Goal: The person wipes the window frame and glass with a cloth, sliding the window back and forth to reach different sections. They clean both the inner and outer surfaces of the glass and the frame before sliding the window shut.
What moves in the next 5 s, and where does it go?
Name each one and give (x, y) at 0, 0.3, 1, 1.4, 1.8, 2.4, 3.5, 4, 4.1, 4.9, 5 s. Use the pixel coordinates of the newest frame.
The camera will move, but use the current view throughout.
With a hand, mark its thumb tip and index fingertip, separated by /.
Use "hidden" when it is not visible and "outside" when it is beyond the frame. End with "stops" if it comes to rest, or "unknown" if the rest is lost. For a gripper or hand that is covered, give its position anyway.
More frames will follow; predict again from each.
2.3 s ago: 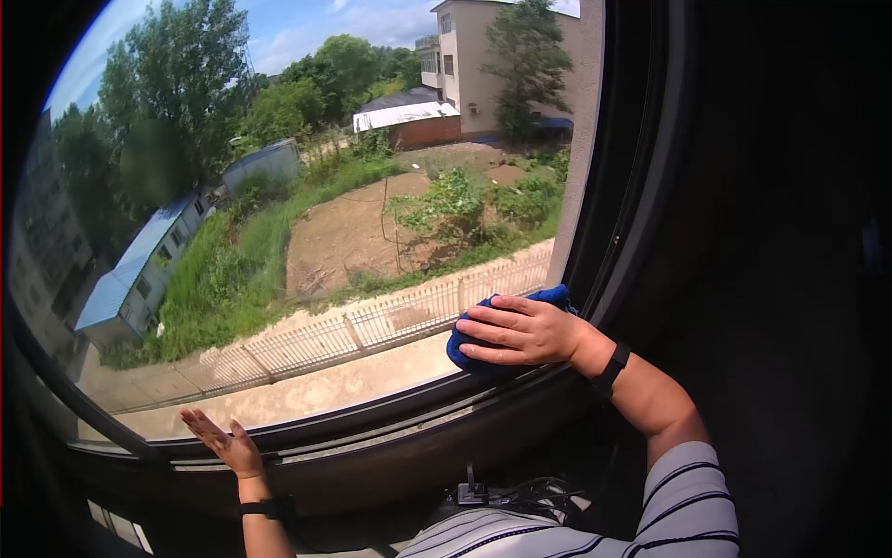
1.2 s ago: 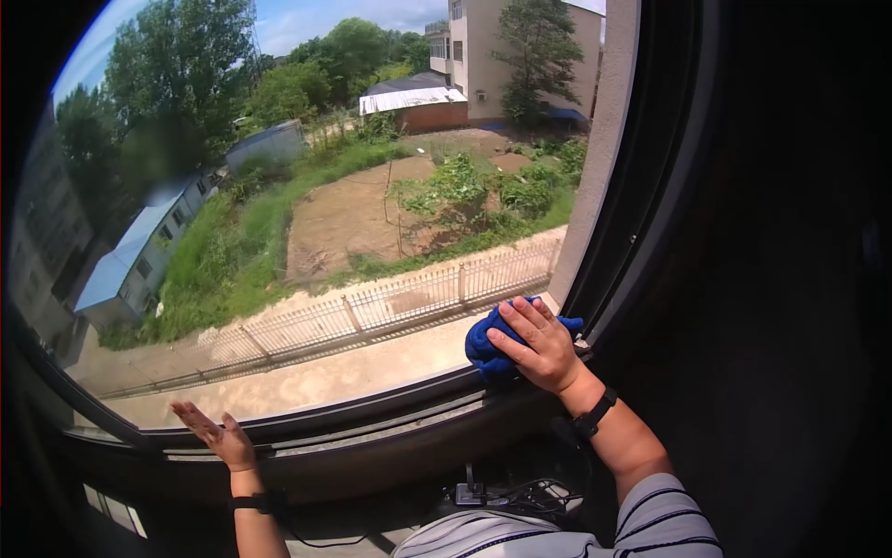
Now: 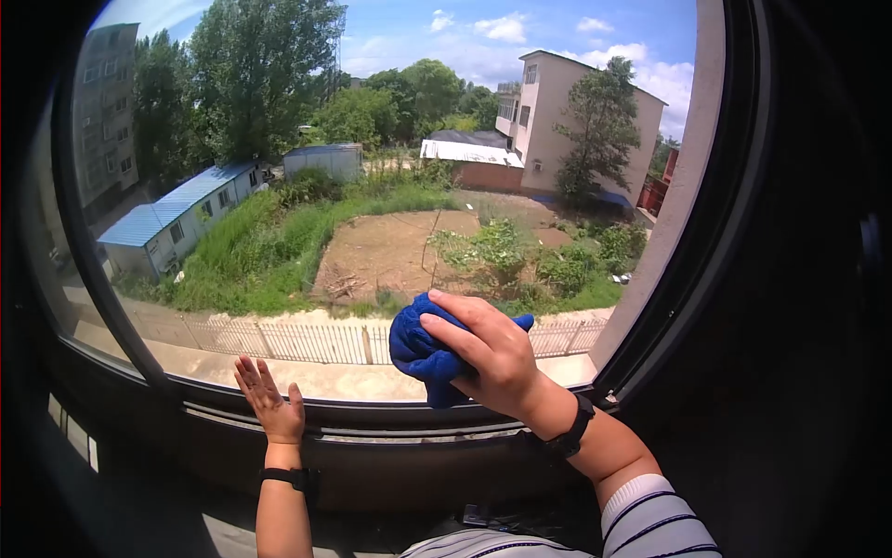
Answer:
blue cloth: (436, 346) (639, 354) (643, 356) (622, 360) (573, 377) (528, 387) (223, 58) (211, 344) (212, 338) (241, 303) (244, 152)
dark-framed sliding window pane: (383, 195) (455, 185) (412, 190) (368, 177) (327, 193) (283, 194) (292, 131) stops
left hand: (291, 383)/(259, 357) (288, 382)/(255, 358) (281, 378)/(237, 360) (276, 373)/(229, 360) unknown
right hand: (445, 359)/(430, 319) (666, 342)/(671, 308) (667, 339)/(662, 320) (647, 346)/(639, 325) (597, 361)/(589, 329) (561, 361)/(530, 349) outside/(222, 3) (189, 326)/(188, 337) (193, 318)/(186, 322) (243, 284)/(220, 288) (276, 132)/(229, 137)

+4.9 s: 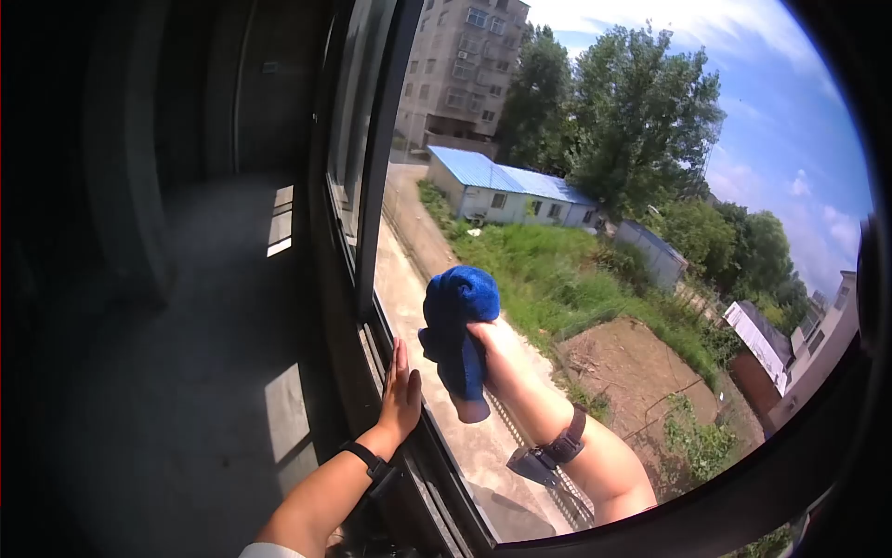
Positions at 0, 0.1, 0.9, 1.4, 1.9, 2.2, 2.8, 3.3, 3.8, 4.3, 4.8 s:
blue cloth: (459, 331) (542, 230) (514, 358) (566, 447) (538, 477) (550, 496) (578, 454) (520, 305) (454, 407) (786, 427) (668, 438)
right hand: (472, 321)/(456, 302) (584, 237)/(539, 202) (547, 362)/(526, 333) (627, 417)/(611, 376) (493, 492)/(483, 467) (485, 517)/(474, 492) (605, 460)/(577, 395) (532, 305)/(513, 275) (454, 402)/(446, 383) (748, 446)/(747, 388) (628, 488)/(625, 454)

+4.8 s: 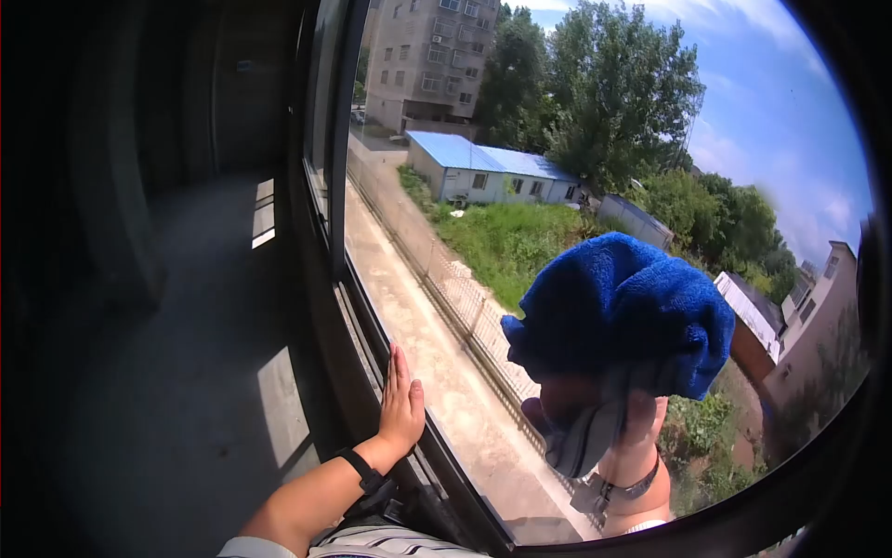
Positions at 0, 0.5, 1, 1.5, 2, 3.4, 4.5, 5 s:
blue cloth: (620, 332) (507, 436) (752, 421) hidden (716, 535) hidden hidden hidden
left hand: (417, 384)/(398, 351) (418, 384)/(399, 350) (420, 384)/(400, 350) (438, 418)/(426, 369) (437, 418)/(427, 370) (438, 422)/(417, 373) unknown
right hand: (585, 389)/(576, 353) (524, 443)/(508, 425) (748, 434)/(751, 417) unknown

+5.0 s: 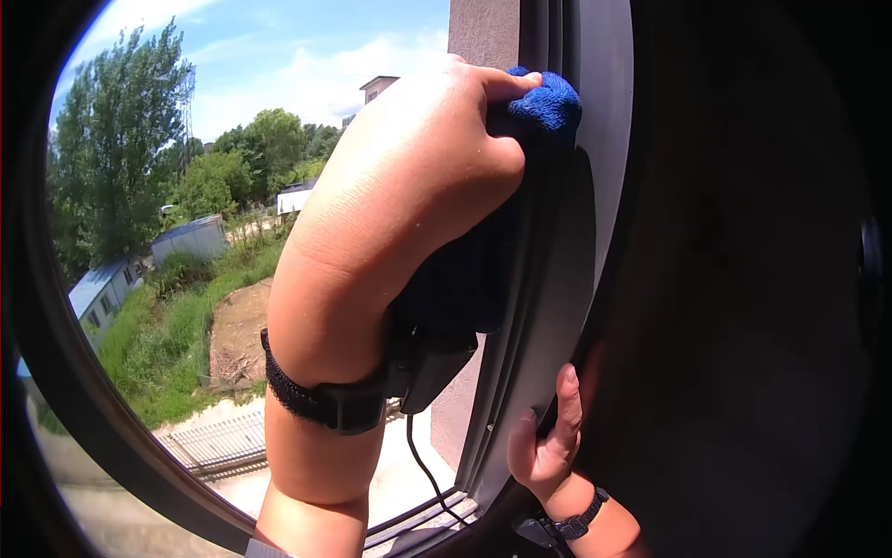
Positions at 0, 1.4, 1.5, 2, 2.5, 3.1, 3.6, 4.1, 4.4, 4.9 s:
blue cloth: (499, 209) (412, 409) (416, 232) (518, 247) (472, 401) (407, 245) (456, 93) (431, 83) (439, 140) (447, 336)
left hand: (484, 145)/(515, 85) (411, 370)/(396, 332) (425, 235)/(399, 173) (486, 300)/(530, 231) (464, 426)/(491, 381) (410, 207)/(392, 176) (486, 26)/(445, 7) (490, 15)/(469, 16) (486, 75)/(458, 60) (473, 288)/(447, 270)
right hand: (537, 413)/(570, 367) (513, 394)/(535, 343) (510, 390)/(537, 333) (511, 370)/(538, 307) (499, 391)/(509, 336) (509, 374)/(500, 336) (509, 379)/(488, 344) (497, 387)/(477, 362) (496, 394)/(474, 372) (491, 399)/(475, 379)

